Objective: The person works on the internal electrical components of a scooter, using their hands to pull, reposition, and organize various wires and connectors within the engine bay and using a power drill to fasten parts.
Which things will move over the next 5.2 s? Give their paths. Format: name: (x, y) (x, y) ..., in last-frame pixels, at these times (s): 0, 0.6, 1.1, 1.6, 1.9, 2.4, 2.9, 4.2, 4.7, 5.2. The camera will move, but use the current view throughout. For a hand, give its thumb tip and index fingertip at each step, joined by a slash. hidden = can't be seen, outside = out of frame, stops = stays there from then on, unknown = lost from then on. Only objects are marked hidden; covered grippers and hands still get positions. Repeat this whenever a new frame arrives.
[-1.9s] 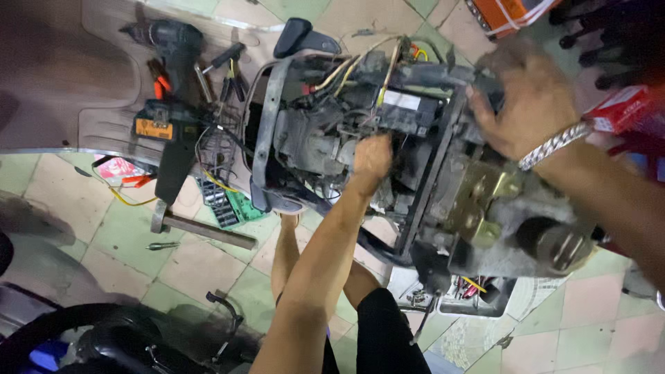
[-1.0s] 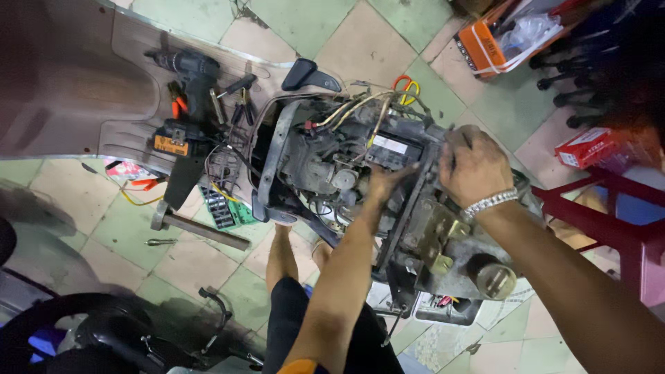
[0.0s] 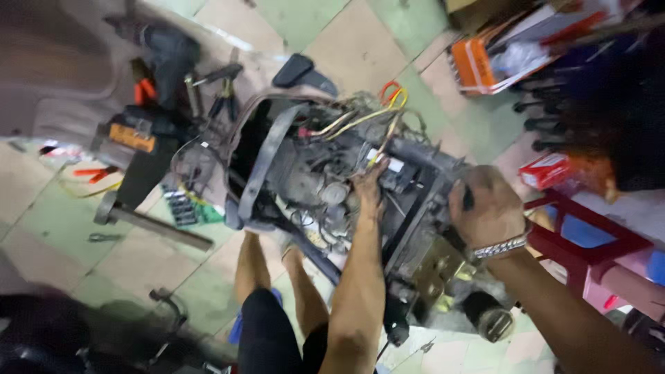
beige cable with yellow tape: (386, 141) (386, 141) (386, 141) (386, 141) (386, 141) (386, 141) (386, 141) (384, 167) (385, 170) (389, 172)
left hand: (387, 161)/(383, 156) (387, 168)/(377, 162) (335, 193)/(340, 183) (379, 141)/(386, 145) (362, 138)/(365, 153) (231, 144)/(233, 142) (270, 163)/(272, 155) (353, 208)/(358, 210) (348, 207)/(350, 207) (366, 215)/(368, 213)
right hand: (458, 181)/(465, 174) (456, 179)/(463, 172) (463, 187)/(469, 178) (455, 201)/(462, 189) (457, 198)/(466, 192) (463, 197)/(473, 202) (457, 207)/(468, 207) (447, 212)/(459, 203) (454, 211)/(465, 205) (450, 206)/(462, 200)

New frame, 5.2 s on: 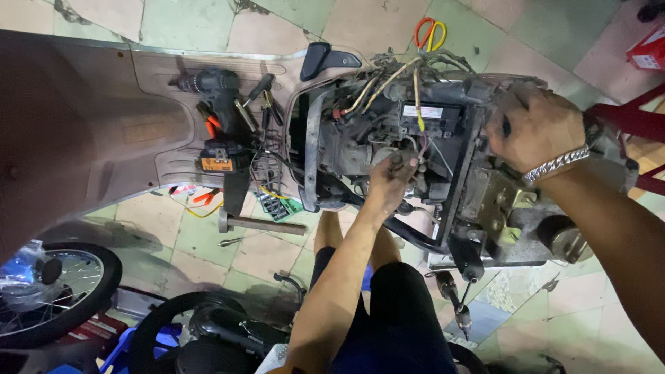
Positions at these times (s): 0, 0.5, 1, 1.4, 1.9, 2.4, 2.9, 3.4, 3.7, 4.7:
beige cable with yellow tape: (419, 109) (409, 121) (424, 113) (444, 114) (414, 107) (412, 84) (420, 75) (430, 62) (430, 83) (417, 92)
left hand: (415, 161)/(417, 158) (404, 181)/(403, 181) (371, 80)/(366, 66) (407, 67)/(403, 72) (395, 112)/(382, 119) (387, 74)/(378, 87) (399, 37)/(397, 52) (414, 128)/(411, 123) (378, 146)/(375, 138) (354, 112)/(333, 89)
right hand: (491, 111)/(503, 99) (414, 156)/(418, 155) (431, 145)/(422, 158) (444, 165)/(430, 175) (396, 158)/(388, 158) (409, 94)/(406, 87) (411, 92)/(409, 78) (433, 101)/(410, 102) (415, 125)/(411, 127) (406, 131)/(398, 146)

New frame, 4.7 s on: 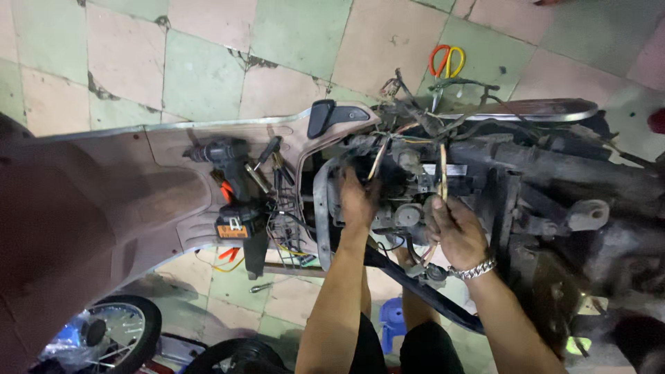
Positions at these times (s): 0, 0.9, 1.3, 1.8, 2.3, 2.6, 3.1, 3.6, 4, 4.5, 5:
starter relay with red terminal cap: (369, 189) (374, 199) (351, 190) (353, 163) (353, 155) (356, 157) (368, 163) (376, 161) (376, 177) stops
beige cable with yellow tape: (444, 177) (445, 179) (453, 182) (452, 167) (460, 170) (453, 176) (447, 174) (440, 164) (438, 180) (432, 168) (430, 172)
left hand: (376, 179)/(352, 159) (374, 185)/(381, 187) (349, 169)/(364, 181) (340, 138)/(360, 154) (337, 129)/(368, 157) (337, 130)/(366, 157) (359, 152)/(375, 149) (367, 160)/(381, 153) (530, 155)/(549, 97) (532, 142)/(531, 125) (536, 156)/(557, 111)
right hand: (435, 202)/(428, 216) (437, 198)/(432, 213) (433, 206)/(448, 188) (427, 177)/(440, 166) (452, 208)/(460, 186) (453, 215)/(448, 195) (436, 237)/(437, 207) (430, 232)/(433, 206) (427, 231)/(432, 205) stops

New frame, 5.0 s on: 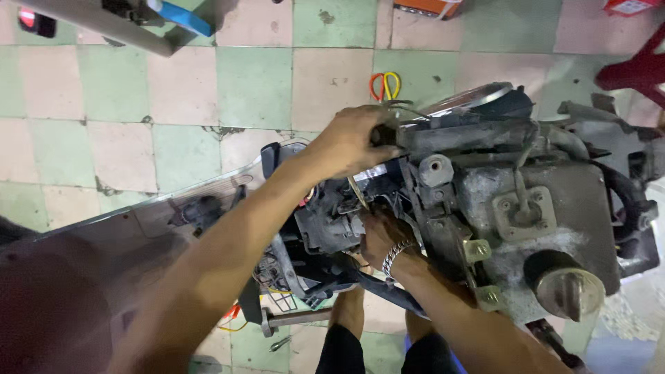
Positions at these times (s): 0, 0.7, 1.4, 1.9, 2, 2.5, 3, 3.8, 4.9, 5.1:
scissors with red and yellow handles: (384, 93) (384, 93) (384, 93) (402, 105) (416, 109) (410, 117) (412, 120) (548, 75) (560, 83) (561, 77)
beige cable with yellow tape: (357, 191) (349, 145) (364, 178) stops
left hand: (398, 157)/(397, 118) (365, 166)/(368, 166) (414, 109)/(404, 96) (373, 169)/(369, 151) (371, 165)/(367, 148) (379, 147)/(373, 131) (404, 129)/(395, 113) (429, 123)/(411, 117) (430, 150)/(413, 133) (429, 150)/(412, 135)
right hand: (365, 239)/(364, 216) (384, 320)/(368, 293) (428, 83)/(421, 84) (419, 95)/(417, 96) (429, 103)/(432, 99) (413, 106)/(411, 102) (419, 111)/(422, 109) (531, 75)/(553, 83) (532, 120)/(562, 121) (539, 108)/(583, 105)

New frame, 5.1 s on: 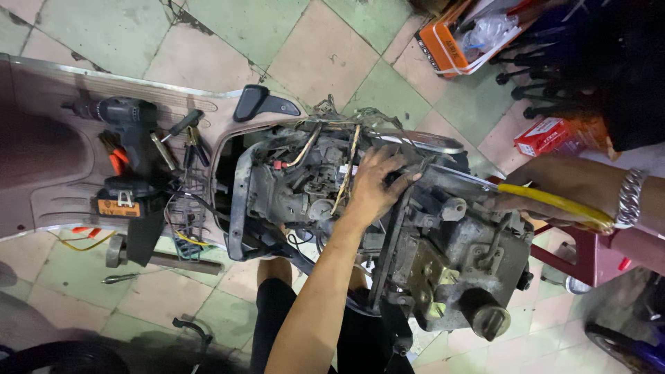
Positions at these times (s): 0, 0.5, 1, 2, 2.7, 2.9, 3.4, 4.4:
scissors with red and yellow handles: (514, 191) (521, 181) (510, 171) (485, 201) (279, 253) (229, 225) (205, 190) (205, 190)
starter relay with red terminal cap: (286, 173) (286, 173) (286, 173) (286, 173) (286, 173) (286, 173) (286, 173) (315, 178)
left hand: (414, 180)/(409, 161) (412, 179)/(406, 156) (412, 176)/(410, 155) (394, 201)/(406, 161) (213, 233)/(208, 221) (222, 209)/(222, 206) (235, 164)/(224, 156) (299, 178)/(302, 176)
right hand: (498, 203)/(516, 216) (499, 202)/(524, 207) (494, 202)/(503, 205) (488, 217)/(504, 211) (278, 274)/(290, 257) (227, 259)/(241, 218) (348, 269)/(350, 254) (322, 214)/(333, 176)

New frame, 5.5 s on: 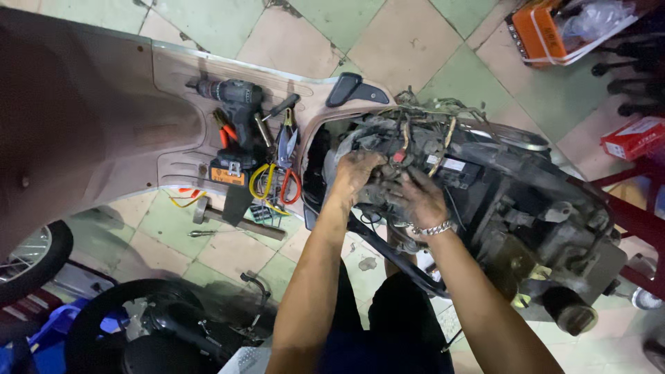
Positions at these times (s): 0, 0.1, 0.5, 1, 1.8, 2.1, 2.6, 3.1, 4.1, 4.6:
starter relay with red terminal cap: (395, 168) (396, 165) (402, 115) (470, 81) (508, 94) (560, 130) (552, 144) (540, 146) (522, 146) (530, 153)
beige cable with yellow tape: (445, 148) (445, 148) (445, 148) (445, 148) (445, 148) (445, 148) (467, 131) (461, 139) (447, 155) (422, 143)
left hand: (380, 158)/(382, 160) (380, 156)/(382, 163) (391, 88)/(399, 91) (456, 68)/(446, 74) (444, 63)/(444, 66) (465, 93)/(463, 68) (472, 143)/(461, 139) (478, 150)/(476, 136) (450, 166)/(444, 153) (525, 169)/(495, 141)
right hand: (405, 178)/(398, 167) (405, 180)/(400, 166) (418, 143)/(409, 125) (459, 108)/(464, 81) (509, 84)/(506, 89) (559, 114)/(540, 121) (540, 132)/(527, 131) (502, 168)/(516, 126) (520, 161)/(535, 121) (522, 171)/(529, 135)

